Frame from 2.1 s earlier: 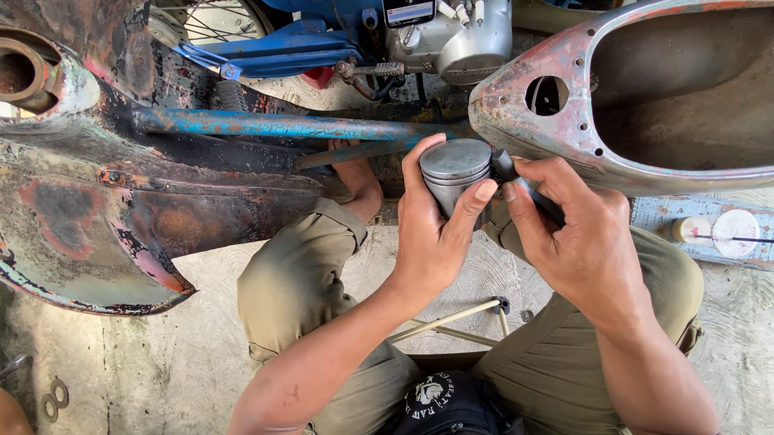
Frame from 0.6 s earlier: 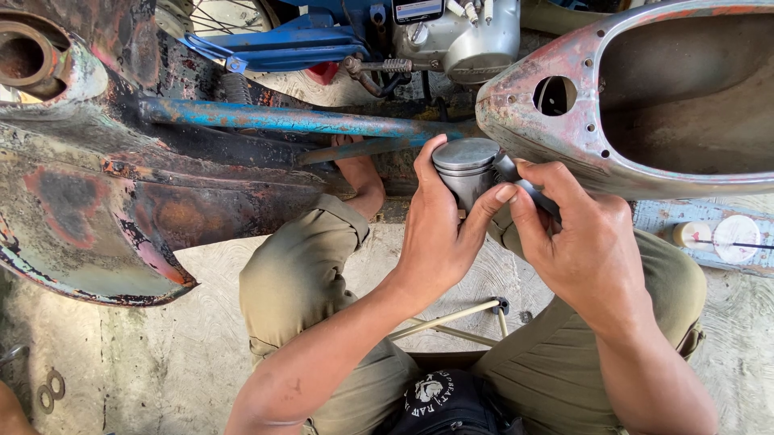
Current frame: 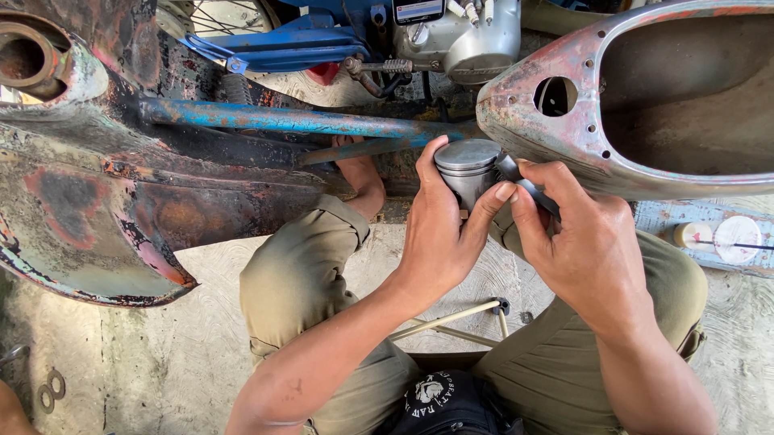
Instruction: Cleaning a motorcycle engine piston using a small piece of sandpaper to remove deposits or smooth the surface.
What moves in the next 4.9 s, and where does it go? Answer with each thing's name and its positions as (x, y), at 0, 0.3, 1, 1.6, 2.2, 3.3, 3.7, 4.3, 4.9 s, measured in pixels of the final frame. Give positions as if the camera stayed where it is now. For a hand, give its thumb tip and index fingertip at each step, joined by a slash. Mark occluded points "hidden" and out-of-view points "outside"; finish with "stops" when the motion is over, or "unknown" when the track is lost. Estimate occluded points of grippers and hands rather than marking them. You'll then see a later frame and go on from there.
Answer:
left hand: (503, 189)/(444, 141) (500, 186)/(445, 141) (485, 174)/(454, 143) (501, 190)/(455, 142) (496, 191)/(444, 135) (515, 197)/(460, 141) (514, 198)/(452, 134) (510, 190)/(453, 134) (506, 189)/(452, 138)

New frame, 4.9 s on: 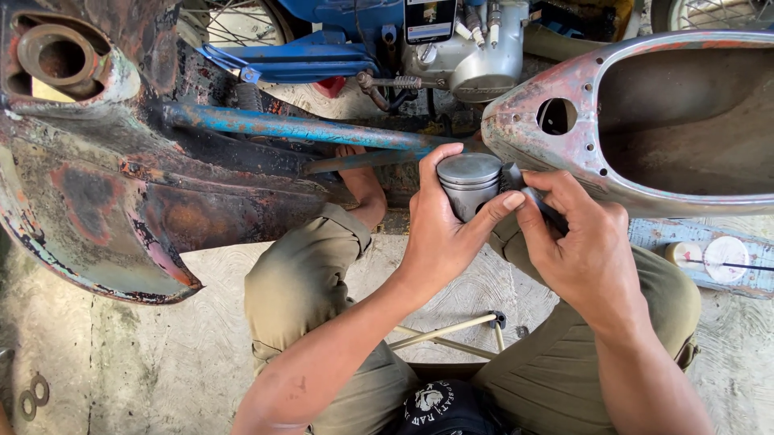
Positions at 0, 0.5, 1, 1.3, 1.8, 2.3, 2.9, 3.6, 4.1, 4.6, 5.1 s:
left hand: (514, 200)/(463, 150) (511, 192)/(464, 150) (509, 193)/(460, 151) (514, 195)/(460, 149) (513, 196)/(463, 152) (518, 200)/(467, 154) (517, 197)/(466, 153) (512, 196)/(461, 147) (523, 205)/(468, 150) (526, 211)/(471, 154) (521, 205)/(467, 152)

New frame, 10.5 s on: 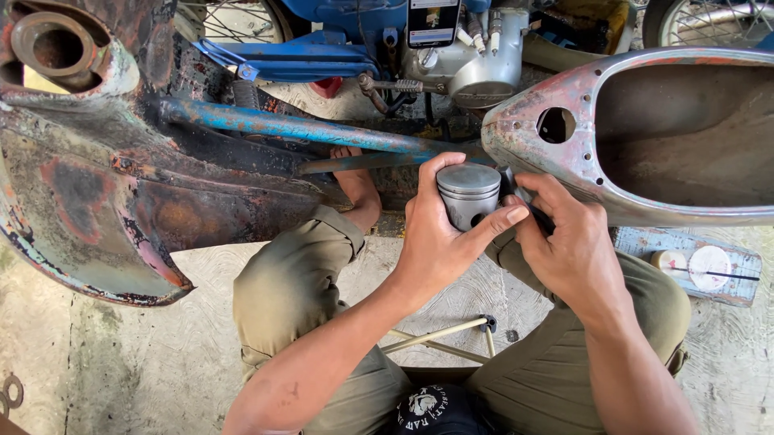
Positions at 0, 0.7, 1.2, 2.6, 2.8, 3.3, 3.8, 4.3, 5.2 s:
left hand: (518, 216)/(464, 163) (516, 207)/(463, 159) stops

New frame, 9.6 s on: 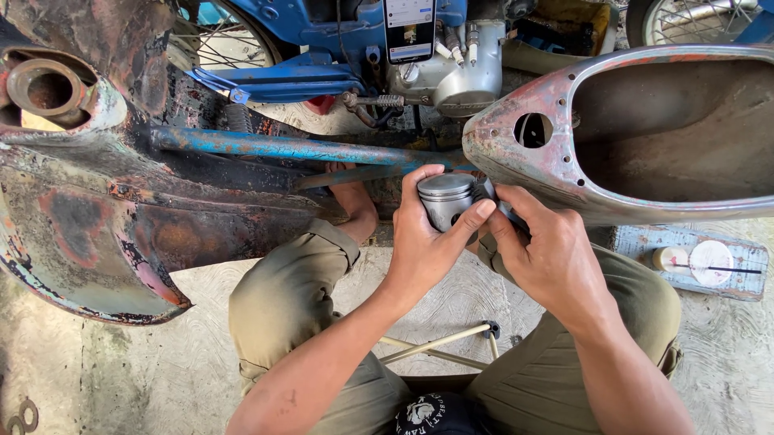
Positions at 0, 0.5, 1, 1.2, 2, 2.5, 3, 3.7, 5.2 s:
small dark-handled brush: (501, 205) (503, 204) (502, 203) (501, 206) (504, 203) (501, 202) (500, 205) (499, 203) (477, 234)
left hand: (488, 205)/(440, 165) (487, 206)/(440, 167) (489, 207)/(440, 166) (490, 204)/(442, 165) (490, 204)/(447, 171) (486, 203)/(442, 168) (487, 204)/(443, 169) (487, 203)/(441, 168) (434, 170)/(447, 181)
right hand: (496, 208)/(485, 196) (497, 207)/(487, 195) (497, 209)/(489, 196) (496, 210)/(486, 195) (497, 207)/(492, 195) (494, 207)/(490, 196) (492, 210)/(484, 197) (494, 206)/(484, 192) (461, 240)/(459, 219)

